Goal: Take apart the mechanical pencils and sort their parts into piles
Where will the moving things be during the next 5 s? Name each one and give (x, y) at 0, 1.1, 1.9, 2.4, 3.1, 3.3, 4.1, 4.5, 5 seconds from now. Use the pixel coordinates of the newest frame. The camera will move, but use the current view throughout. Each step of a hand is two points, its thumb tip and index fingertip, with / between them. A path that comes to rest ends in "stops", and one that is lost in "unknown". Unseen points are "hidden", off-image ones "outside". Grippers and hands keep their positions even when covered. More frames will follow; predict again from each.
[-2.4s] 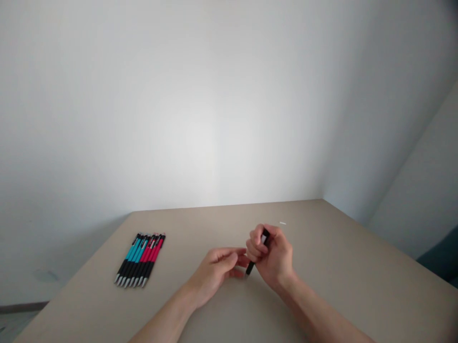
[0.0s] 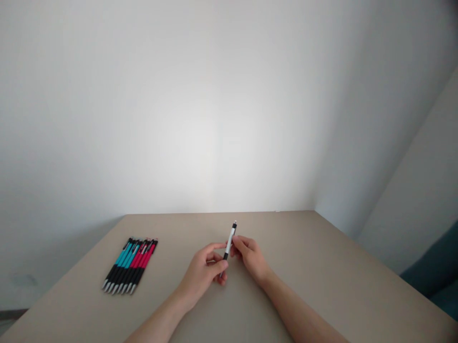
white pen with black grip: (228, 248) (153, 253) (140, 252) (144, 251) (151, 261) stops
turquoise pen barrel: (117, 262) (117, 262) (117, 262) hidden hidden hidden hidden (180, 229) (218, 276)
left hand: (230, 263)/(230, 248) (162, 255)/(162, 258) (149, 254)/(150, 249) (158, 244)/(131, 243) (156, 241)/(134, 252) (137, 248)/(137, 252) (127, 254)/(130, 254) (178, 233)/(183, 225) (224, 271)/(223, 265)
right hand: (233, 236)/(229, 251) (227, 246)/(226, 232) (227, 245)/(223, 237) (226, 245)/(223, 240) (227, 246)/(223, 241) (226, 247)/(223, 245) (227, 249)/(222, 247) (225, 243)/(223, 248) (223, 242)/(231, 260)

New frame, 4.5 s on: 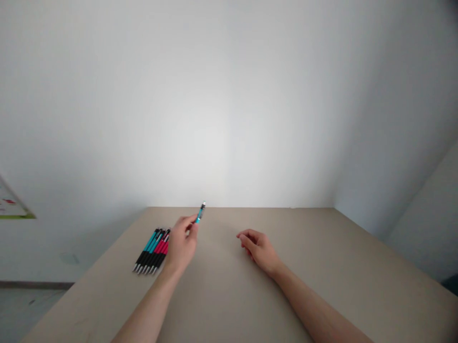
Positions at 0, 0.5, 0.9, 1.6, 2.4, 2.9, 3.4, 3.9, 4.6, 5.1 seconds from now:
turquoise pen barrel: (198, 220) (234, 266) (218, 233) (219, 232) (218, 231) (219, 231) (221, 230) (222, 228) (213, 229) (211, 227)
left hand: (196, 224)/(200, 217) (240, 262)/(239, 256) (221, 231)/(219, 229) (229, 238)/(226, 237) (229, 237)/(231, 233) (232, 240)/(230, 240) (234, 245)/(234, 239) (233, 243)/(232, 241) (230, 236)/(226, 236) (226, 234)/(223, 235)
right hand: (241, 236)/(238, 240) (239, 235)/(246, 252) (229, 249)/(230, 266) (229, 250)/(234, 268) (230, 252)/(231, 261) (230, 253)/(237, 260) (231, 253)/(237, 257) (230, 251)/(235, 255) (231, 249)/(234, 257) (231, 249)/(232, 253)

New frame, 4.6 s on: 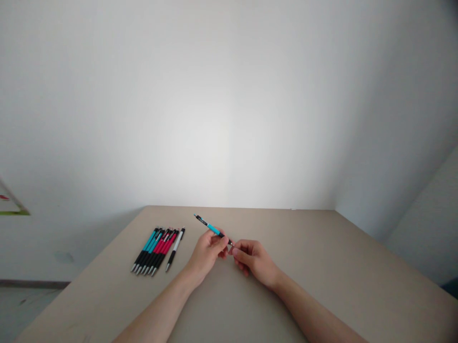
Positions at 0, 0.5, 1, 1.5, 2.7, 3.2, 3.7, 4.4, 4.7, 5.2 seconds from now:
turquoise pen barrel: (213, 230) (211, 228) (210, 227) (210, 228) (208, 228) (211, 230) (236, 232) (240, 238) stops
silver cone pen tip: hidden (230, 247) (237, 247) (238, 244) hidden (254, 238) hidden hidden hidden (253, 239)
left hand: (230, 238)/(226, 238) (227, 235)/(223, 236) (226, 234)/(222, 236) (227, 234)/(223, 237) (226, 233)/(220, 235) (228, 237)/(222, 239) (235, 250)/(235, 255) (229, 242)/(223, 255) (230, 244)/(219, 260) (231, 242)/(226, 261)
right hand: (231, 251)/(234, 259) (232, 251)/(232, 254) (235, 251)/(232, 250) (235, 245)/(232, 245) (256, 237)/(251, 236) (256, 240)/(250, 237) (248, 235)/(244, 228) (257, 226)/(257, 241) (257, 228)/(258, 240) (260, 228)/(261, 239)

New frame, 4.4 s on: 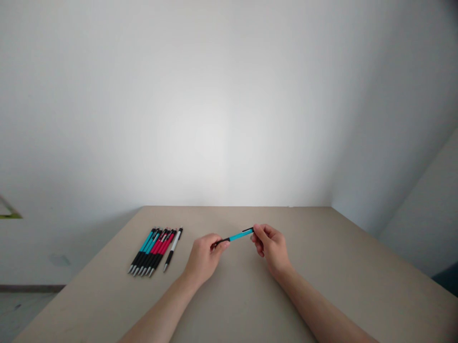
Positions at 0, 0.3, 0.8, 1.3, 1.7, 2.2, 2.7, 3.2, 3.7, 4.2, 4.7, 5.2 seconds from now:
turquoise pen barrel: (238, 236) (239, 238) (241, 238) (242, 236) (237, 238) (238, 245) (232, 255) (229, 244) (230, 243) (228, 245) (228, 245) (232, 246)
left hand: (228, 241)/(222, 253) (228, 243)/(218, 259) (229, 240)/(225, 260) (224, 238)/(223, 248) (219, 233)/(213, 254) (223, 234)/(219, 251) (223, 237)/(231, 236) (224, 234)/(226, 233) (225, 234)/(223, 236) (223, 232)/(214, 245) (222, 231)/(214, 247) (226, 233)/(218, 257)
right hand: (255, 224)/(255, 239) (255, 226)/(256, 238) (258, 226)/(259, 236) (256, 223)/(262, 243) (253, 227)/(255, 244) (244, 245)/(244, 258) (234, 259)/(234, 273) (230, 248)/(232, 263) (235, 242)/(231, 256) (233, 246)/(231, 260) (235, 249)/(232, 252) (241, 249)/(237, 248)

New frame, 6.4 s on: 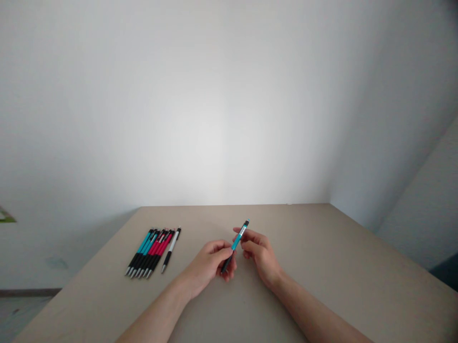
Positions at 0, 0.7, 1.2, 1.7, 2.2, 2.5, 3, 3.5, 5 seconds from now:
turquoise pen barrel: (237, 241) (251, 224) (253, 228) (270, 224) (258, 241) (262, 237) (267, 232) (266, 234) (250, 234)
black pen grip with white refill: hidden (225, 261) (222, 252) stops
silver cone pen tip: (250, 235) (250, 235) (250, 235) (250, 235) (250, 235) (250, 235) (250, 235) (250, 235) (239, 240)
small white plastic click piece: hidden hidden (243, 248) (243, 248) (251, 250) (257, 248) (263, 245) (262, 247) hidden
left hand: (235, 250)/(236, 258) (234, 250)/(232, 263) (227, 244)/(226, 251) stops
right hand: (242, 244)/(234, 232) (251, 224)/(251, 231) (250, 227)/(252, 234) (265, 229)/(258, 226) (255, 250)/(253, 251) (259, 247)/(260, 246) (262, 234)/(267, 241) (263, 242)/(266, 245) (241, 236)/(244, 236)

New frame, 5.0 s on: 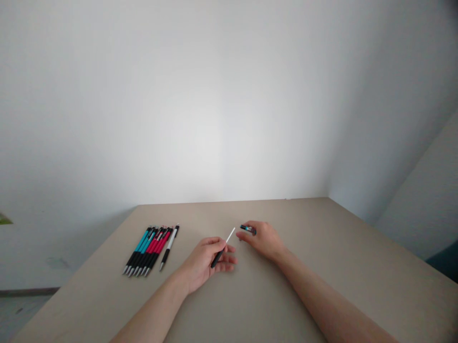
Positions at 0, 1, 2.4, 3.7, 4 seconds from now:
turquoise pen barrel: (249, 230) (255, 233) (257, 233) (268, 248) (267, 247)
right hand: (241, 232)/(243, 232) (253, 240)/(255, 240) (254, 238)/(256, 240) (261, 232)/(257, 232) (260, 233)/(258, 228)

